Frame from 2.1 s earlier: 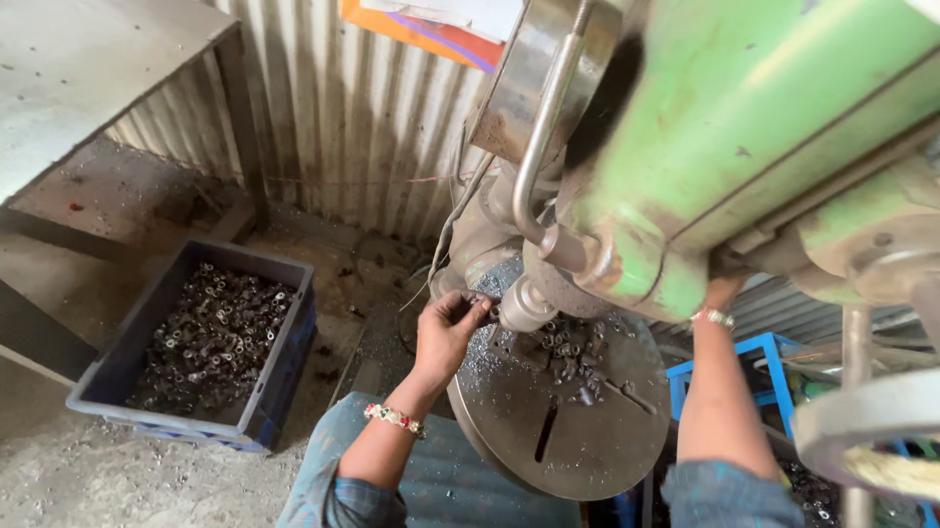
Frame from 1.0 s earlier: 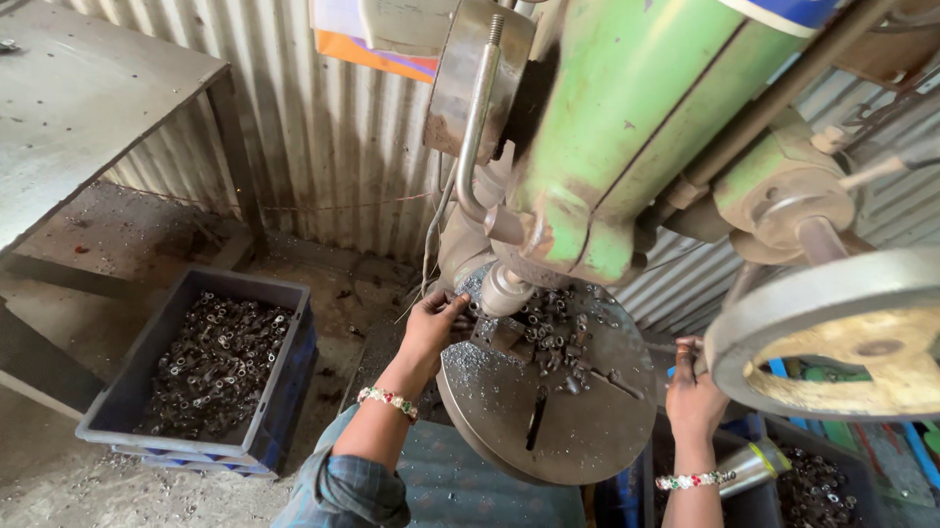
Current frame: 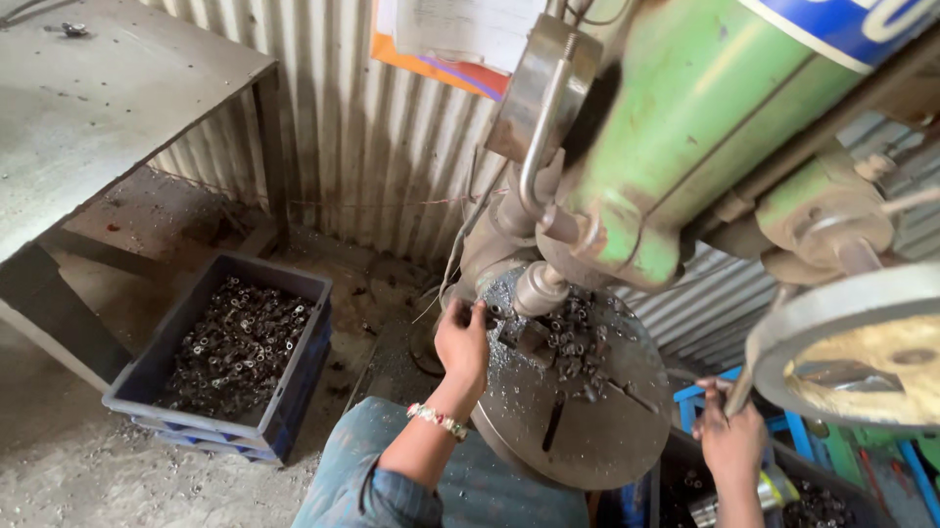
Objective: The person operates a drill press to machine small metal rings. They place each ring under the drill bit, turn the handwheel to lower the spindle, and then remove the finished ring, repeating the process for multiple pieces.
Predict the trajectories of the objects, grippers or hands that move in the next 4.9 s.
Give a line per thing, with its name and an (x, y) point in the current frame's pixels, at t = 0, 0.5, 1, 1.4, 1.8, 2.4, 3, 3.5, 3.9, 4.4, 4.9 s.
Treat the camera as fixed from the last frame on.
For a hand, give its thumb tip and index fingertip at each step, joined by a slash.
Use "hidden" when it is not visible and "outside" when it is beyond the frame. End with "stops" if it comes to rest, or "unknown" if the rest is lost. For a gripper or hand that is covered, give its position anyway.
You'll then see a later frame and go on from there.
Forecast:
drill press handwheel with feed lever: (878, 359) (848, 320) (860, 325) (864, 326) (820, 331) (892, 330) (841, 337) (895, 375) (916, 391) (900, 420) (860, 456)
small metal ring piece: (482, 312) (433, 253) (483, 314) (491, 322) (424, 289) hidden hidden hidden hidden hidden hidden
small metal ring piece: hidden hidden hidden hidden hidden (576, 377) (516, 397) (492, 315) stops
left hand: (478, 298)/(472, 308) (409, 254)/(421, 263) (455, 300)/(459, 297) (464, 315)/(461, 299) (388, 289)/(387, 279) (579, 409)/(587, 392) (528, 402)/(516, 375) (486, 322)/(484, 308) (486, 311)/(488, 300) (484, 309)/(493, 307) (489, 314)/(494, 310)
right hand: (708, 386)/(700, 385) (700, 377)/(695, 376) (702, 381)/(697, 378) (702, 381)/(697, 379) (703, 378)/(699, 378) (705, 384)/(699, 383) (701, 386)/(694, 381) (704, 388)/(699, 382) (707, 388)/(701, 385) (704, 378)/(699, 380) (693, 247)/(695, 237)

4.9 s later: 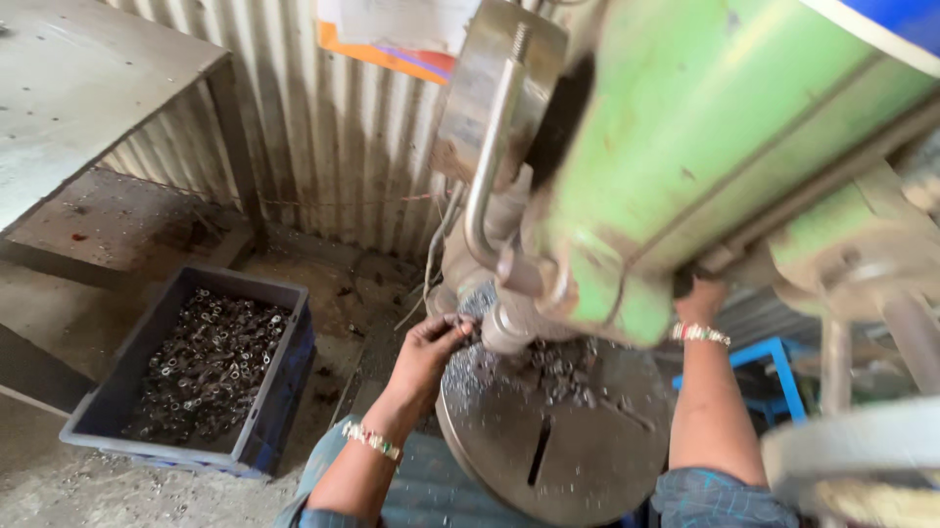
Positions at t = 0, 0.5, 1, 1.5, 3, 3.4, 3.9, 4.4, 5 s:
drill press handwheel with feed lever: (875, 475) (902, 382) (879, 374) (886, 448) (884, 344) (898, 344) (897, 355) (825, 331) (857, 356)
small metal ring piece: (470, 327) (436, 318) (459, 320) (468, 330) (455, 347) (453, 385) (215, 311) hidden hidden
small metal ring piece: hidden hidden hidden hidden hidden hidden hidden (583, 369) (465, 364)
left hand: (468, 328)/(473, 323) (427, 298)/(417, 308) (460, 296)/(448, 315) (469, 312)/(461, 329) (435, 326)/(448, 327) (434, 338)/(466, 328) (271, 296)/(236, 289) (605, 409)/(607, 383) (470, 374)/(466, 355)
right hand: (689, 243)/(691, 233) (692, 383)/(689, 377) (690, 386)/(686, 377) (683, 328)/(678, 323) (684, 388)/(712, 380) (685, 387)/(710, 379) (681, 391)/(707, 385) (673, 388)/(699, 391) (676, 392)/(696, 391)

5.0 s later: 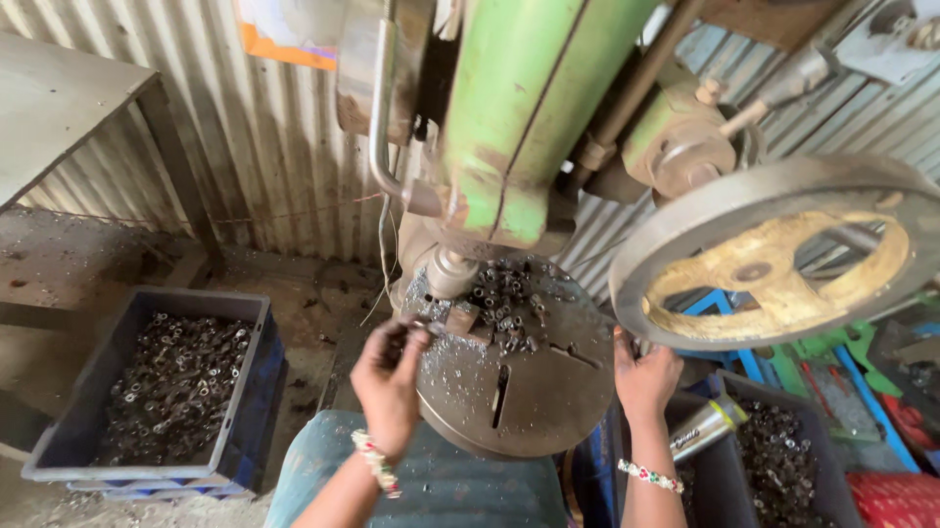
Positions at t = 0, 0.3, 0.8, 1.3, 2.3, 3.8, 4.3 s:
drill press handwheel with feed lever: (754, 270) (789, 277) (823, 300) (783, 332) (773, 271) (786, 307) (765, 277)
small metal ring piece: (420, 327) (415, 300) (430, 297) (429, 296) (405, 292) (428, 289) (417, 299)
left hand: (426, 335)/(421, 320) (407, 304)/(408, 290) (418, 296)/(426, 287) (424, 295)/(430, 290) (405, 280)/(403, 293) (426, 281)/(427, 297) (409, 279)/(409, 291)
right hand: (616, 330)/(633, 327) (622, 329)/(643, 322) (627, 307)/(638, 301) (605, 194)/(598, 183) (628, 321)/(624, 316) (608, 252)/(612, 244) (631, 341)/(637, 333)

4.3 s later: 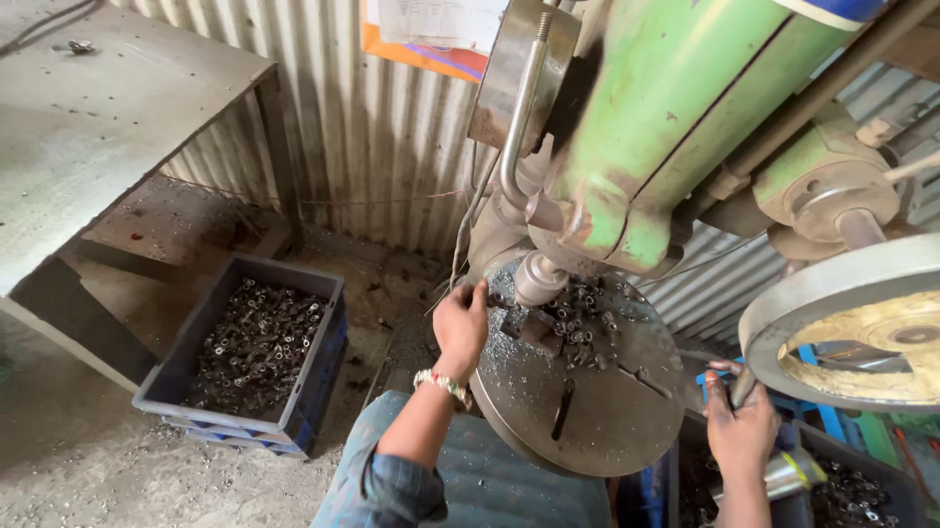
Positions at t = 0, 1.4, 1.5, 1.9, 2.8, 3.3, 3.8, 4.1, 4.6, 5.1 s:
drill press handwheel with feed lever: (881, 331) (872, 334) (872, 337) (756, 344) (689, 269) (781, 272) (862, 305) (865, 307) (825, 292) (808, 289)
small metal ring piece: (489, 301) (477, 321) (474, 321) (296, 280) hidden hidden hidden hidden hidden hidden
bunch of small metal rings: hidden (577, 346) (577, 346) (577, 346) (556, 351) (583, 365) stops
left hand: (484, 281)/(482, 292) (448, 309)/(455, 318) (446, 311)/(453, 320) (300, 282)/(264, 282) (588, 381)/(602, 352) (612, 406)/(628, 362) (512, 354)/(478, 296) (518, 357)/(489, 296) (535, 366)/(498, 313) (539, 382)/(536, 332)
right hand: (708, 376)/(717, 368) (705, 353)/(711, 348) (708, 354)/(713, 349) (700, 355)/(711, 351) (666, 358)/(681, 371) (672, 348)/(690, 348) (679, 351)/(701, 360) (718, 396)/(758, 397) (710, 397)/(756, 400) (707, 396)/(753, 397)

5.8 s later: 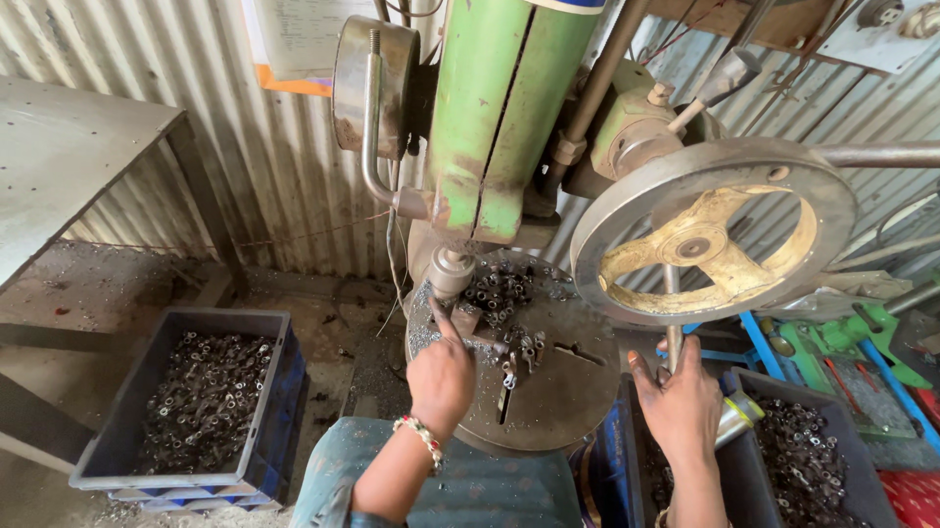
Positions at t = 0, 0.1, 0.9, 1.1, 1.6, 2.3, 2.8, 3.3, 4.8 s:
drill press handwheel with feed lever: (696, 243) (696, 244) (706, 244) (710, 247) (709, 246) (704, 249) (732, 262) (748, 279) (750, 266)
small metal ring piece: hidden hidden (424, 325) (397, 307) (395, 307) (393, 307) (423, 296) (431, 305) (414, 305)
left hand: (468, 352)/(426, 302) (466, 349)/(430, 299) (448, 343)/(435, 308) (432, 306)/(410, 284) (472, 367)/(460, 336) (393, 312)/(404, 307) (418, 284)/(417, 285) (420, 290)/(424, 295) (400, 287)/(396, 309)
right hand: (632, 356)/(671, 346) (632, 356)/(670, 347) (634, 355)/(671, 348) (635, 358)/(673, 350) (634, 356)/(672, 349) (634, 358)/(671, 351) (638, 361)/(675, 352) (640, 364)/(681, 356) (631, 327)/(629, 324)

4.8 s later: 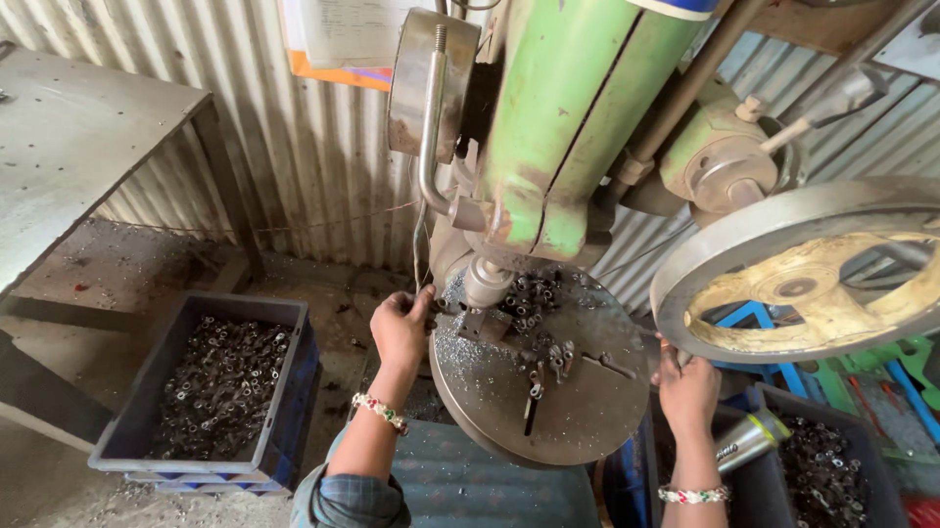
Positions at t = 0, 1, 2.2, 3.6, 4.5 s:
drill press handwheel with feed lever: (796, 286) (819, 323) (825, 305) (693, 322) (715, 275)
small metal ring piece: (439, 305) (451, 309) (455, 309) (188, 347) hidden
left hand: (426, 287)/(420, 308) (445, 295)/(441, 313) (438, 297)/(437, 304) (225, 332)/(259, 342) (541, 377)/(534, 364)
right hand: (663, 340)/(660, 337) (670, 366)/(665, 368) (661, 344)/(676, 325) (657, 331)/(675, 326) (642, 331)/(668, 324)

